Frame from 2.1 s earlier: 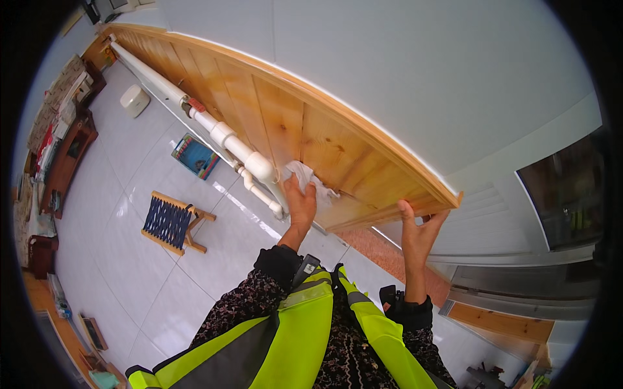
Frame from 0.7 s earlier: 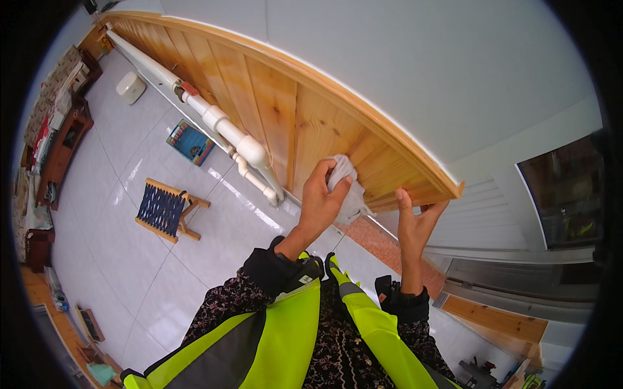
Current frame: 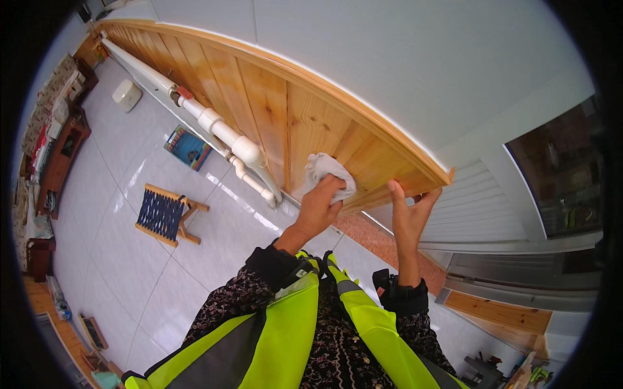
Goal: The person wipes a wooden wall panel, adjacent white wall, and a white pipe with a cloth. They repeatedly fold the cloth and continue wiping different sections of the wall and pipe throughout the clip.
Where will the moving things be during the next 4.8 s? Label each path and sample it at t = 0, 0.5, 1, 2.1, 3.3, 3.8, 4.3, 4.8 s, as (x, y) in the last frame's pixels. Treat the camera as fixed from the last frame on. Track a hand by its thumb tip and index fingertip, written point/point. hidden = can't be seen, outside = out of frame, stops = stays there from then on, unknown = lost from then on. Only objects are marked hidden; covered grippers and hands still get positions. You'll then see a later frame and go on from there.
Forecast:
light gray cleaning cloth: (329, 175) (312, 212) (313, 216) (299, 209) (384, 232) (418, 190) (433, 179) (385, 227)
left hand: (339, 201)/(344, 185) (288, 200)/(304, 176) (301, 195)/(309, 194) (280, 197)/(283, 178) (382, 230)/(383, 224) (319, 253)/(320, 242) (301, 258)/(304, 247) (273, 244)/(277, 233)
right hand: (391, 181)/(423, 173) (356, 223)/(370, 200) (359, 204)/(360, 194) (323, 221)/(322, 204) (377, 250)/(398, 206) (400, 196)/(434, 172) (429, 184)/(449, 147) (385, 239)/(400, 208)

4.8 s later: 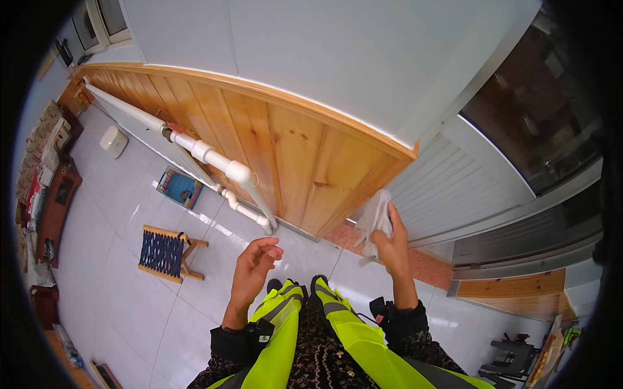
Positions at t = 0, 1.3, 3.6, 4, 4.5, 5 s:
light gray cleaning cloth: (375, 220) (337, 155) (322, 167) (323, 156) (349, 188) (356, 198)
left hand: (274, 251)/(277, 242) (206, 270)/(210, 260) (218, 266)/(221, 255) (220, 271)/(222, 261) (220, 277)/(222, 266) (228, 274)/(231, 265)
right hand: (376, 230)/(384, 200) (343, 180)/(345, 146) (327, 186)/(328, 157) (328, 176)/(332, 143) (355, 208)/(356, 175) (359, 214)/(363, 188)

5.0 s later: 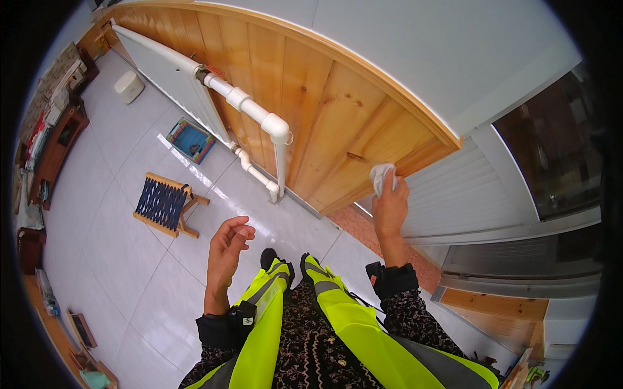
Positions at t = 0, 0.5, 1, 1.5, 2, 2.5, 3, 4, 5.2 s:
light gray cleaning cloth: (382, 178) (412, 155) (373, 209) (408, 181) (432, 169) (383, 205) (360, 221) (357, 227) (420, 163)
left hand: (244, 230)/(248, 220) (248, 234)/(251, 224) (245, 235)/(248, 224) (267, 234)/(268, 223) (273, 237)/(273, 225) (286, 234)/(286, 223) (332, 225)/(330, 212) (303, 229)/(302, 224) (325, 246)/(323, 238)
right hand: (380, 194)/(391, 170) (403, 173)/(418, 149) (374, 209)/(373, 191) (418, 172)/(424, 158) (443, 158)/(443, 142) (388, 193)/(387, 184) (377, 205)/(356, 198) (379, 235)/(370, 215) (424, 166)/(420, 150)

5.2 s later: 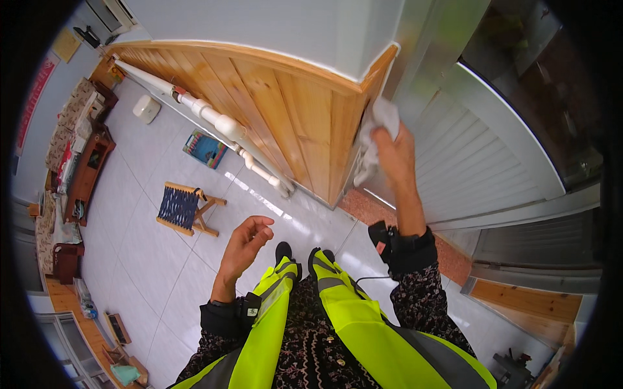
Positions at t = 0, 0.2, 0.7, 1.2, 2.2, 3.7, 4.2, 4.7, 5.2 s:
light gray cleaning cloth: (376, 131) (379, 111) (352, 179) (380, 105) (364, 138) (370, 144) (353, 181) (349, 189) (366, 149)
left hand: (271, 230)/(273, 223) (269, 232)/(272, 227) (271, 234)/(274, 228) (260, 241)/(262, 234) (270, 234)/(274, 226) (261, 213)/(264, 207) (251, 230)/(253, 226) (260, 226)/(262, 220) (278, 222)/(282, 217)
right hand: (379, 133)/(375, 116) (371, 121)/(379, 97) (353, 174)/(351, 162) (375, 118)/(381, 92) (360, 153)/(366, 130) (365, 157)/(369, 140) (353, 179)/(356, 170) (349, 181)/(349, 174) (367, 152)/(368, 133)

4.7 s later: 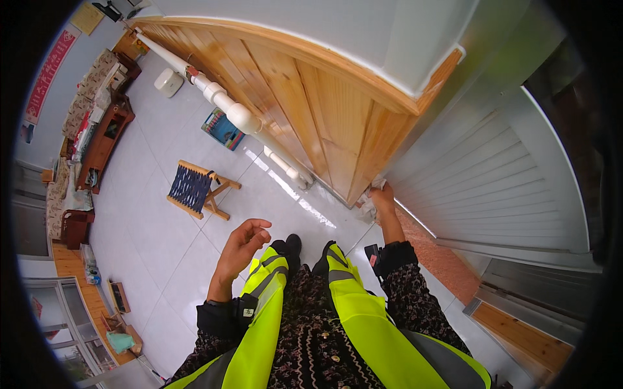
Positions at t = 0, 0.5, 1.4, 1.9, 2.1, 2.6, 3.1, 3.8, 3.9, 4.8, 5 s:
light gray cleaning cloth: (371, 195) (399, 166) (290, 192) (294, 220) (290, 205) (288, 220) (315, 220) (283, 222) (284, 222) (303, 234) (290, 229)
left hand: (267, 234)/(271, 227) (287, 235)/(293, 228) (269, 213)/(295, 194) (273, 207)/(279, 181) (263, 201)/(263, 173) (254, 192)/(259, 172) (278, 211)/(299, 215) (261, 221)/(279, 202) (263, 222)/(280, 203) (239, 212)/(237, 217) (220, 209)/(231, 204)
right hand: (372, 187)/(374, 179) (400, 170)/(404, 147) (301, 246)/(287, 214) (312, 213)/(303, 197) (317, 204)/(312, 191) (327, 206)/(326, 193) (332, 207)/(337, 182) (309, 256)/(309, 240) (313, 248)/(315, 232) (400, 219)/(390, 208) (388, 221)/(388, 209)

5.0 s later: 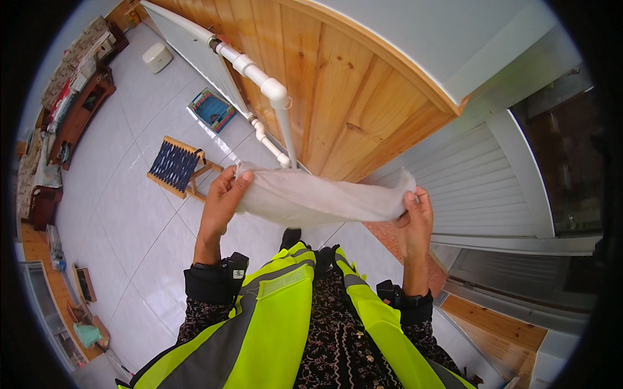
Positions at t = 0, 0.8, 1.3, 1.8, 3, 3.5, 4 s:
light gray cleaning cloth: (323, 197) (314, 205) (300, 205) (317, 196) (311, 199) (306, 200) (267, 200)
left hand: (251, 174)/(256, 172) (273, 188)/(289, 166) (265, 184)/(273, 158) (254, 181)/(253, 170) (270, 215)/(275, 196) (274, 205)/(285, 208) (260, 195)/(271, 186)
right hand: (408, 194)/(405, 186) (364, 185)/(344, 184) (341, 220)/(326, 202) (369, 205)/(369, 192) (369, 195)/(364, 181) (336, 175)/(338, 172) (276, 239)/(268, 216)

